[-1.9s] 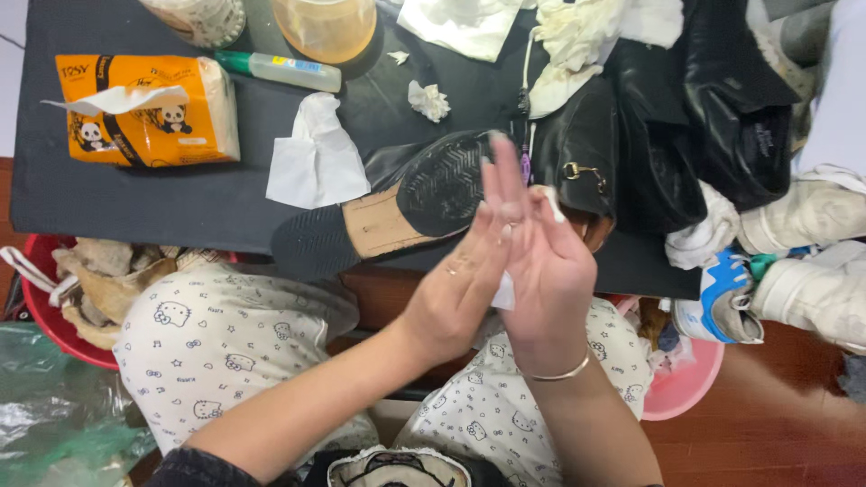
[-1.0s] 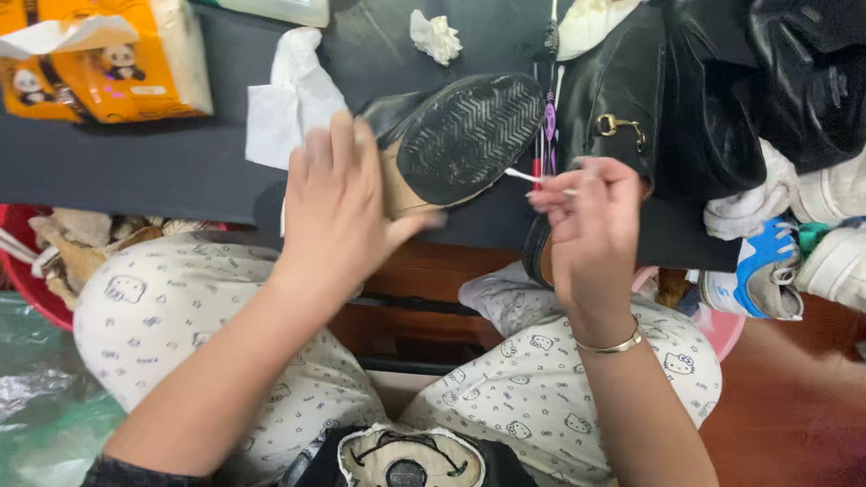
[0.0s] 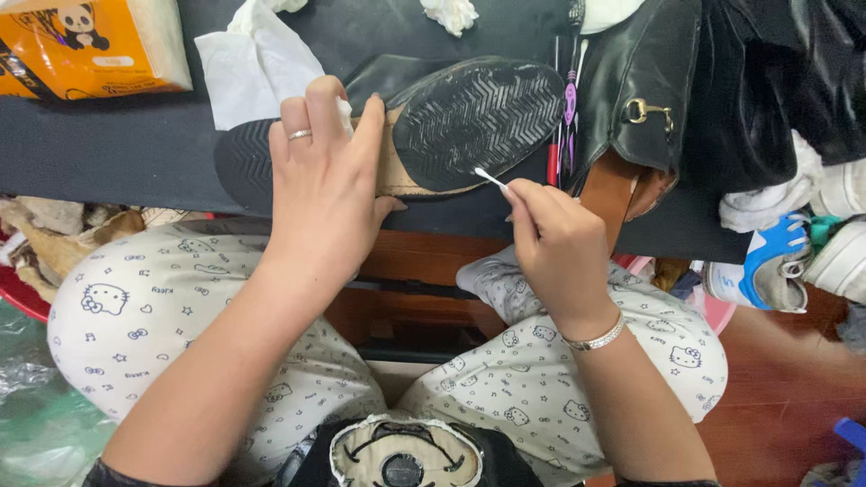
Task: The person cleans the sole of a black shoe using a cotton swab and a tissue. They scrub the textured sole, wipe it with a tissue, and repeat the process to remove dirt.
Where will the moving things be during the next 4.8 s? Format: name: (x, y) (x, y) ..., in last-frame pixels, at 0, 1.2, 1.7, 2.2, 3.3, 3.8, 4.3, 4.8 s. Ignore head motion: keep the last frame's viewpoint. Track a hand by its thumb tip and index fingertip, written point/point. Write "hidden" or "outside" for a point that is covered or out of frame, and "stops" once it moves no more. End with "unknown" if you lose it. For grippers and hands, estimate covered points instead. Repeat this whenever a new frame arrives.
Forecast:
black shoe with ridged sole: (392, 139) (389, 135) (392, 133) (394, 137) (415, 146) (415, 147) (409, 138) (407, 135)
white cotton swab: (503, 188) (455, 118) (503, 82) (519, 173) (470, 210) (453, 179) (437, 131) (534, 173)
small crumpled white tissue: (344, 111) (357, 113) (354, 112) (355, 108) (389, 132) (395, 135) (358, 115) (443, 191)
left hand: (385, 205)/(375, 97) (364, 181)/(365, 90) (378, 196)/(370, 92) (379, 197)/(373, 98) (414, 217)/(393, 137) (393, 194)/(389, 142) (397, 199)/(371, 90) (416, 201)/(430, 175)
right hand: (512, 194)/(508, 188) (456, 121)/(470, 136) (514, 88)/(510, 108) (524, 179)/(525, 179) (468, 218)/(470, 214) (461, 190)/(459, 182) (445, 147)/(445, 142) (530, 166)/(543, 176)

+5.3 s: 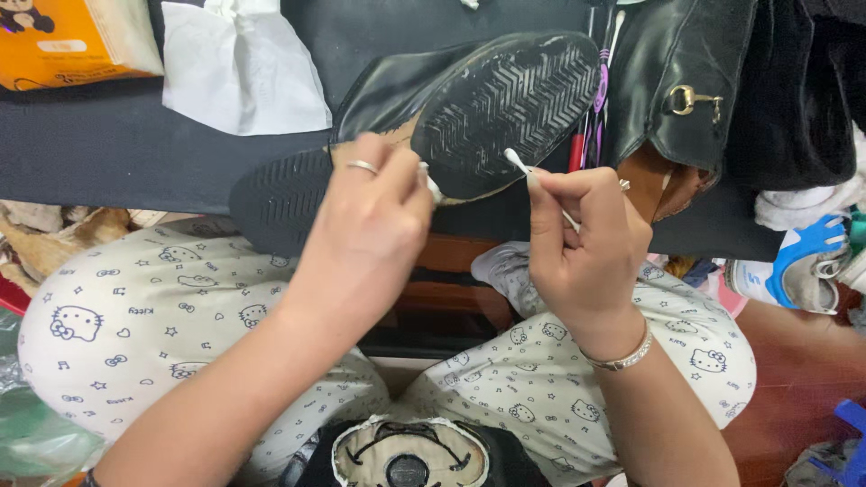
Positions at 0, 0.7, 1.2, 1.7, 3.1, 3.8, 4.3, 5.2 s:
white cotton swab: (539, 185) (492, 208) (471, 188) (452, 116) (504, 125) (475, 133) (551, 127) (517, 60)
small crumpled white tissue: (430, 187) (396, 143) (402, 117) (379, 96) stops
left hand: (415, 209)/(420, 191) (372, 139)/(377, 134) (396, 165)/(392, 106) (412, 233)/(395, 91) (374, 178)/(386, 90) (367, 183)/(382, 93) (373, 186)/(385, 95) (376, 178)/(390, 89)
right hand: (535, 180)/(547, 184) (490, 209)/(496, 204) (475, 196)/(476, 190) (461, 133)/(461, 132) (503, 128)/(504, 129) (477, 141)/(478, 140) (547, 123)/(548, 133) (523, 50)/(524, 70)

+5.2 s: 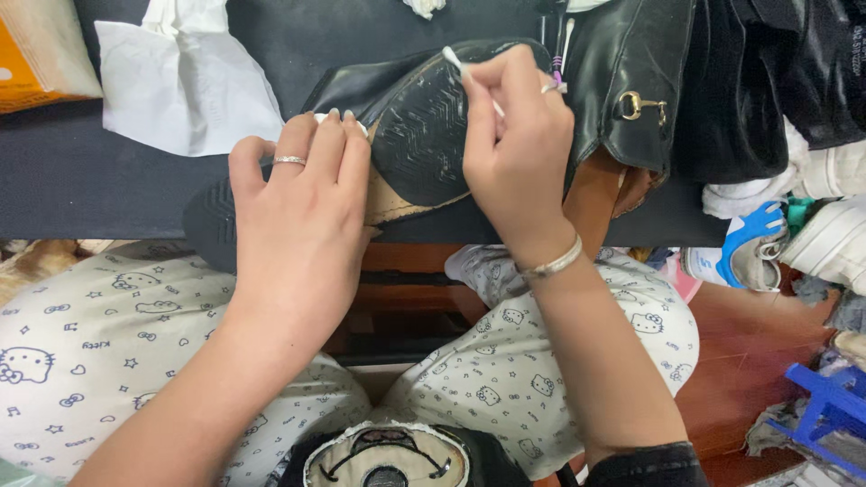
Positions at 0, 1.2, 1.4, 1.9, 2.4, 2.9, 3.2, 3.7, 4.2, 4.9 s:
white cotton swab: (474, 82) (486, 90) (537, 96) (517, 121) (524, 108) (519, 127) (499, 79) (512, 148) (492, 98) (511, 152)
left hand: (343, 203)/(349, 116) (352, 221)/(347, 120) (355, 227)/(346, 120) (354, 222)/(346, 117) (351, 227)/(346, 122) (358, 230)/(349, 118) (359, 230)/(350, 119) (355, 227)/(346, 117) (353, 218)/(348, 117) (357, 231)/(350, 121)
right hand: (478, 73)/(482, 92) (490, 77)/(496, 98) (532, 85)/(534, 107) (519, 112)/(525, 129) (527, 99)/(530, 119) (523, 117)/(525, 134) (503, 73)/(508, 94) (512, 138)/(517, 152) (491, 91)/(495, 107) (508, 145)/(515, 156)

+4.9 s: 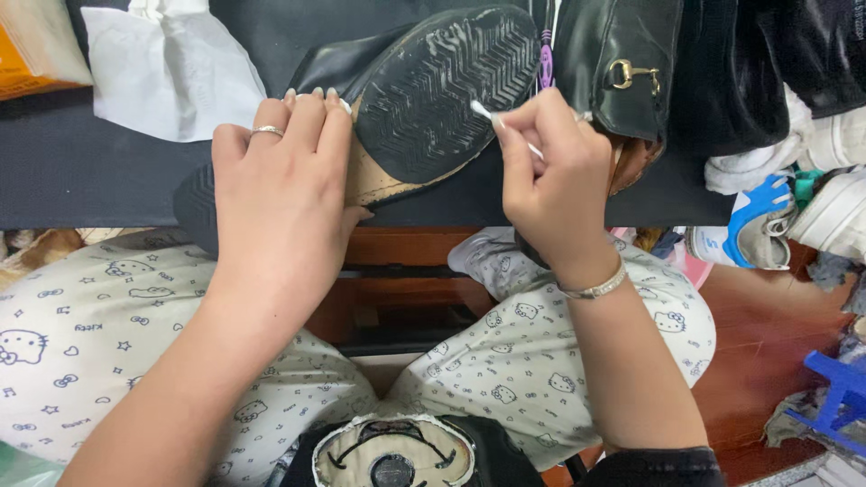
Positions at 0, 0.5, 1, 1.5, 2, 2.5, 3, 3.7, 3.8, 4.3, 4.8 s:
black shoe with ridged sole: (361, 122) (363, 120) (366, 126) (365, 124) (362, 125) (364, 122) (334, 140) (335, 131) (332, 133) stops
white cotton swab: (505, 127) (502, 129) (497, 146) (463, 77) (523, 159) (496, 147) (517, 158) (473, 86) (477, 79) (507, 155) (473, 88)
small crumpled white tissue: (338, 103) (335, 101) (325, 104) (324, 100) (322, 102) (336, 102) (295, 103) (283, 93) stops
left hand: (352, 213)/(339, 99) (354, 213)/(341, 100) (353, 213)/(339, 101) (355, 216)/(341, 100) (351, 215)/(338, 99) (352, 215)/(340, 101) (300, 203)/(312, 112) (292, 185)/(305, 102) stops
right hand: (501, 120)/(509, 132) (507, 122)/(510, 133) (494, 136)/(502, 147) (464, 75)/(474, 88) (519, 146)/(525, 158) (499, 146)/(503, 154) (509, 150)/(512, 161) (475, 83)/(478, 90) (481, 77)/(484, 86) (503, 147)/(511, 159) (473, 85)/(478, 97)

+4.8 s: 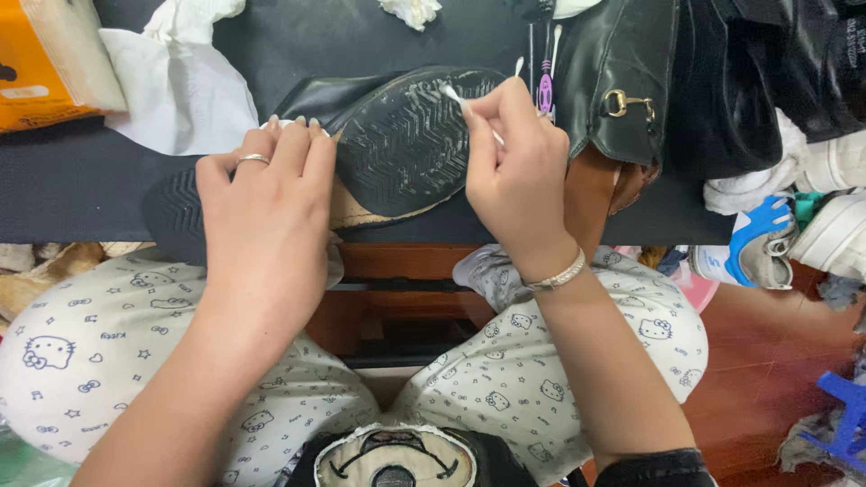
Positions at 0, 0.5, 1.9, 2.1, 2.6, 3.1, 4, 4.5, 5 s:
white cotton swab: (474, 114) (521, 173) (501, 156) (492, 128) (527, 154) (507, 124) (507, 149) (521, 153) (493, 132)
small crumpled white tissue: (295, 124) (297, 124) (291, 120) (288, 120) (286, 123) (287, 120) (274, 122) stops
left hand: (304, 208)/(318, 132) (302, 209)/(318, 128) (297, 206)/(312, 127) (300, 204)/(313, 127) (301, 214)/(312, 128) (296, 207)/(313, 128) (281, 212)/(305, 132) (286, 204)/(305, 132) (284, 204)/(304, 134)
right hand: (474, 111)/(479, 122) (516, 163)/(521, 176) (499, 148)/(503, 159) (489, 119)/(493, 131) (525, 141)/(528, 156) (500, 111)/(504, 127) (504, 137)/(507, 148) (518, 141)/(521, 154) (489, 119)/(494, 132)

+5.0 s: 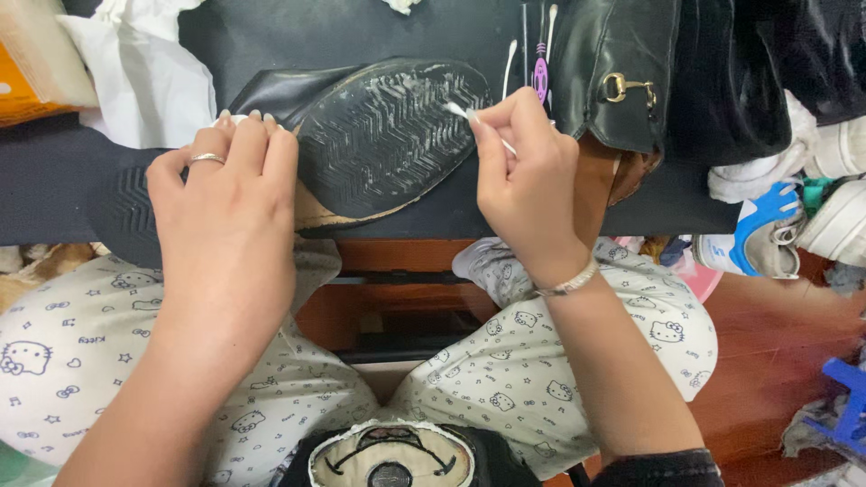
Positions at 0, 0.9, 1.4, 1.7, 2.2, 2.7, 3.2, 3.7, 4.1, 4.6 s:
white cotton swab: (482, 127) (501, 135) (504, 98) (511, 145) (511, 143) (503, 96) (513, 147) (525, 133) (497, 137) (497, 137)
small crumpled white tissue: (246, 119) (245, 115) (245, 114) (244, 119) (239, 119) (243, 119) (250, 118) (266, 153) (224, 84) (559, 116)
left hand: (261, 207)/(278, 134) (258, 205)/(276, 125) (257, 204)/(276, 125) (258, 209)/(275, 128) (260, 204)/(275, 129) (258, 208)/(277, 131) (262, 207)/(282, 130) (244, 178)/(260, 134) (268, 130)/(207, 93) (328, 267)/(268, 164)
right hand: (478, 114)/(483, 127) (499, 125)/(507, 141) (500, 89)/(509, 109) (507, 127)/(513, 151) (509, 122)/(517, 148) (504, 85)/(511, 108) (509, 132)/(516, 153) (540, 133)/(542, 116) (543, 164)/(538, 126) (572, 129)/(594, 112)

